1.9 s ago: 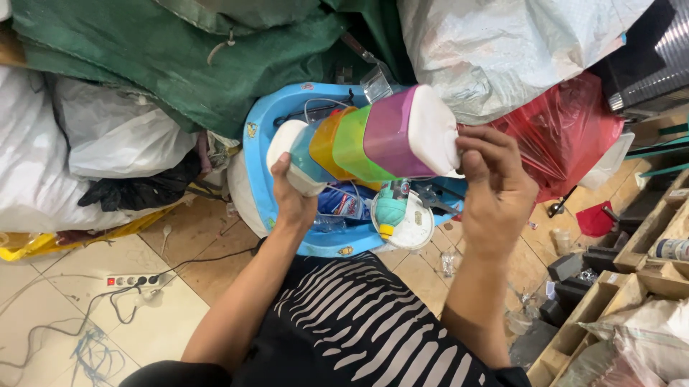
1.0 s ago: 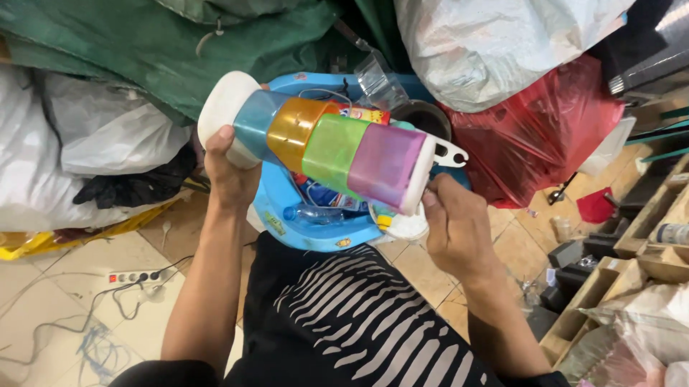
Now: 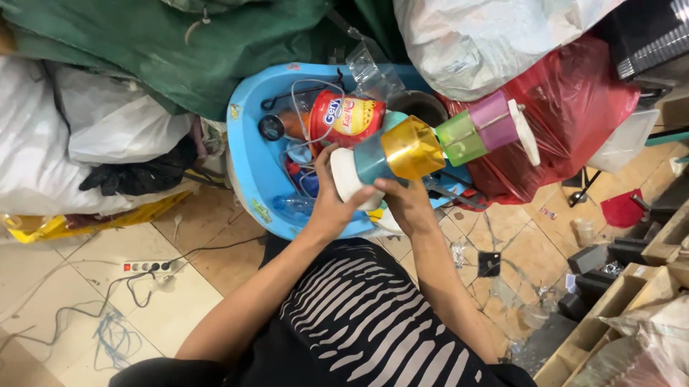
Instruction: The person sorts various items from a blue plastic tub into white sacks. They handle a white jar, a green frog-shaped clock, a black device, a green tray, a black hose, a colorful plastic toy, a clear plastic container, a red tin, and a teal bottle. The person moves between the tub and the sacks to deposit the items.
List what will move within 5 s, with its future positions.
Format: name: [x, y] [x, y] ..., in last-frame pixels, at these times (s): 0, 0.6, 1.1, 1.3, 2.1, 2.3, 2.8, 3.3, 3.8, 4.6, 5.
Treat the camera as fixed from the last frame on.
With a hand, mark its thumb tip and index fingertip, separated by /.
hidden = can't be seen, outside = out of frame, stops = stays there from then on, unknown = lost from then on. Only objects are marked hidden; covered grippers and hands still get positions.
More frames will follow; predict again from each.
multicolored stacked plastic container tower: [428, 146] [395, 132] [327, 122] [290, 108] outside outside hidden hidden hidden hidden hidden
teal bottle with yellow cap: [394, 124] [394, 124] [394, 124] [394, 124] [394, 124] [394, 124] [374, 154] [387, 168] [389, 148] stops
clear plastic clamshell container: [371, 73] [371, 73] [371, 73] [371, 73] [371, 73] [371, 73] [371, 73] [371, 73] [359, 75] [316, 185] [298, 178]
left hand: [368, 189]/[335, 146] [332, 176]/[359, 164] [291, 170]/[312, 150] [252, 163]/[266, 138] outside/[11, 42] outside [252, 143]/[267, 141] [369, 109]/[347, 100] [339, 108]/[329, 93] [293, 172]/[295, 165] [269, 166]/[270, 162]
right hand: [380, 181]/[383, 152] [380, 215]/[394, 165] [377, 192]/[377, 168] [325, 193]/[326, 169] [227, 157]/[229, 149] [240, 162]/[246, 163] [334, 181]/[356, 161] [369, 206]/[402, 179] [417, 214]/[430, 195] [335, 176]/[341, 157] [319, 168]/[327, 168]

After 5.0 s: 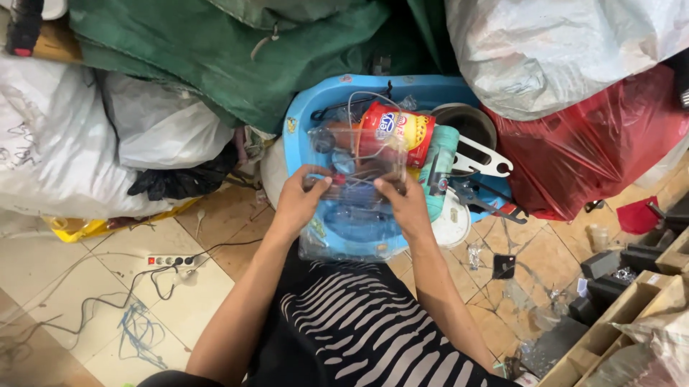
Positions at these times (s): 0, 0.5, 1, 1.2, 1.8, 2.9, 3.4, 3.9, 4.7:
clear plastic clamshell container: [353, 193] [338, 171] [198, 162] [195, 170] [349, 140] [362, 147] stops
small clear jar: hidden hidden [342, 134] [338, 132] [385, 175] [382, 196] [366, 195] [357, 194] [365, 200]
black round jar lid: [322, 141] [322, 141] [326, 141] [350, 141] [427, 173] [421, 195] [408, 195] [400, 196] [406, 206]
left hand: [329, 183]/[327, 177] [290, 183]/[296, 165] [189, 210]/[181, 192] [187, 222]/[182, 201] [327, 170]/[333, 158] [404, 204]/[395, 180] [367, 173]/[380, 191] [352, 171]/[371, 187] [353, 182]/[367, 195]
right hand: [377, 186]/[383, 186] [413, 168]/[414, 155] [322, 168]/[321, 145] [340, 155]/[347, 140] [400, 197]/[435, 145] [430, 178]/[421, 187] [396, 204]/[406, 176] [398, 224]/[405, 176] [396, 204]/[404, 194]

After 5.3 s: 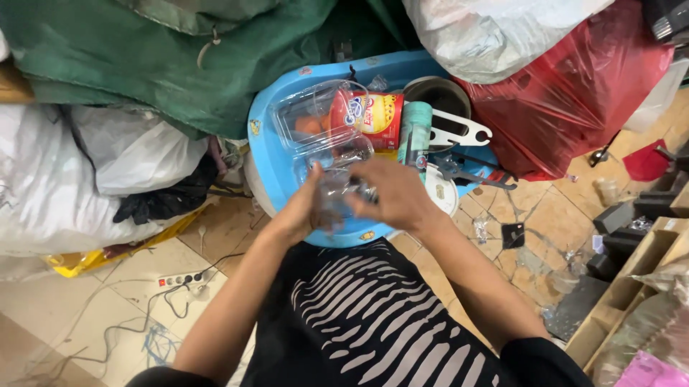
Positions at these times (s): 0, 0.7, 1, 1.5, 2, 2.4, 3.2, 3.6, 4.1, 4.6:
small clear jar: [336, 196] [325, 167] [341, 169] [333, 151] [333, 151] hidden hidden hidden hidden hidden
black round jar lid: [364, 191] [450, 171] [494, 172] [462, 176] [318, 249] [186, 360] outside outside outside outside
left hand: [324, 169]/[347, 187] [342, 177]/[322, 157] [359, 185]/[353, 164] [357, 183]/[344, 172] [310, 256]/[300, 233] [173, 363]/[183, 352] outside/[64, 373] outside outside outside
right hand: [349, 198]/[352, 175] [483, 164]/[436, 149] [521, 154]/[482, 155] [471, 154]/[449, 170] [318, 272]/[297, 239] [192, 385]/[169, 352] outside outside outside outside

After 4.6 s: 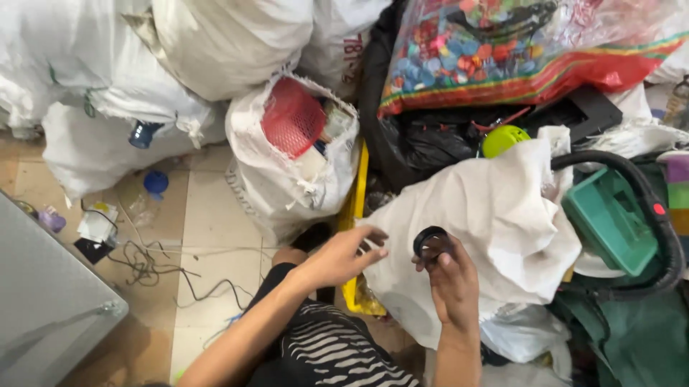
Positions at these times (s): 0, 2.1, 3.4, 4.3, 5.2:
black round jar lid: [432, 245] outside hidden hidden hidden
left hand: [383, 248]/[381, 233] [679, 13]/[674, 15] [368, 107]/[373, 106] [341, 212]/[349, 216] outside
right hand: [445, 255]/[437, 234] [676, 187]/outside [644, 204]/[659, 203] outside outside

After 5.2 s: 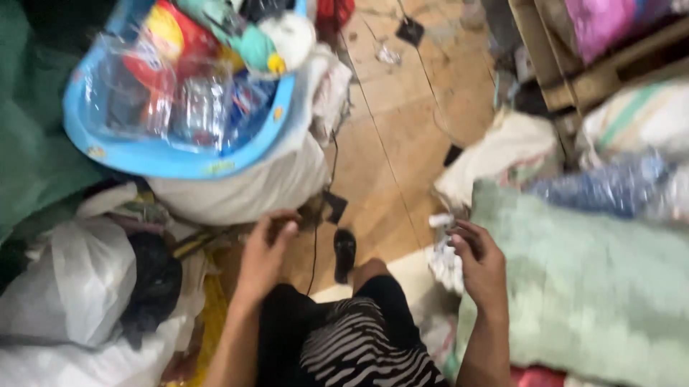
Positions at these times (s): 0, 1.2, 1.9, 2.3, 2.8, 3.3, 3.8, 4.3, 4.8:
teal bottle with yellow cap: [228, 27] outside outside outside outside outside outside outside outside
red tin with yellow label: [170, 43] [170, 43] [170, 43] [170, 43] outside [302, 13] [325, 10] [326, 3] outside
left hand: [293, 227]/[293, 215] [357, 67]/[339, 65] [300, 69]/[278, 72] [302, 5]/outside [343, 23]/outside [299, 6]/[262, 24] [278, 23]/[264, 21] [301, 6]/[282, 16] [303, 15]/[299, 26]
right hand: [455, 233]/[457, 218] [373, 53]/[371, 34] outside [419, 45]/[403, 45] [436, 53]/[428, 54] [420, 35]/[421, 40] outside outside/[499, 6] [416, 69]/[422, 82]

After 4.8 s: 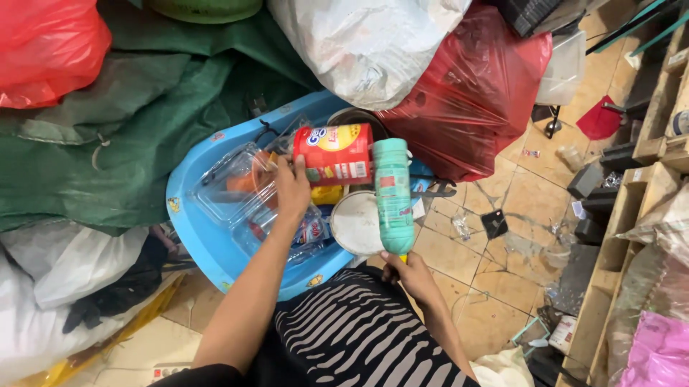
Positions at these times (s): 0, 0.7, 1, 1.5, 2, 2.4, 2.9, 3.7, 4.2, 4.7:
teal bottle with yellow cap: [393, 197] [383, 199] [428, 180] [570, 219] [369, 179] [467, 138] [376, 175] [302, 151] stops
red tin with yellow label: [334, 154] [322, 139] [299, 152] [282, 154] [284, 128] [263, 145] [292, 139] [304, 181] [308, 218] [320, 229]
left hand: [300, 155]/[296, 159] [294, 147]/[292, 149] [262, 146]/[265, 150] [238, 158]/[248, 158] [251, 133]/[261, 137] [225, 153]/[237, 160] [245, 141]/[255, 146] [266, 183]/[266, 181] [300, 232]/[267, 198] [314, 236]/[279, 203]
right hand: [386, 253]/[388, 265] [382, 269]/[385, 278] [422, 240]/[425, 253] [501, 229]/[472, 230] [400, 237]/[405, 237] [450, 210]/[444, 224] [385, 243]/[391, 250] [327, 218]/[341, 139] [352, 224]/[342, 178] [357, 219]/[348, 190]

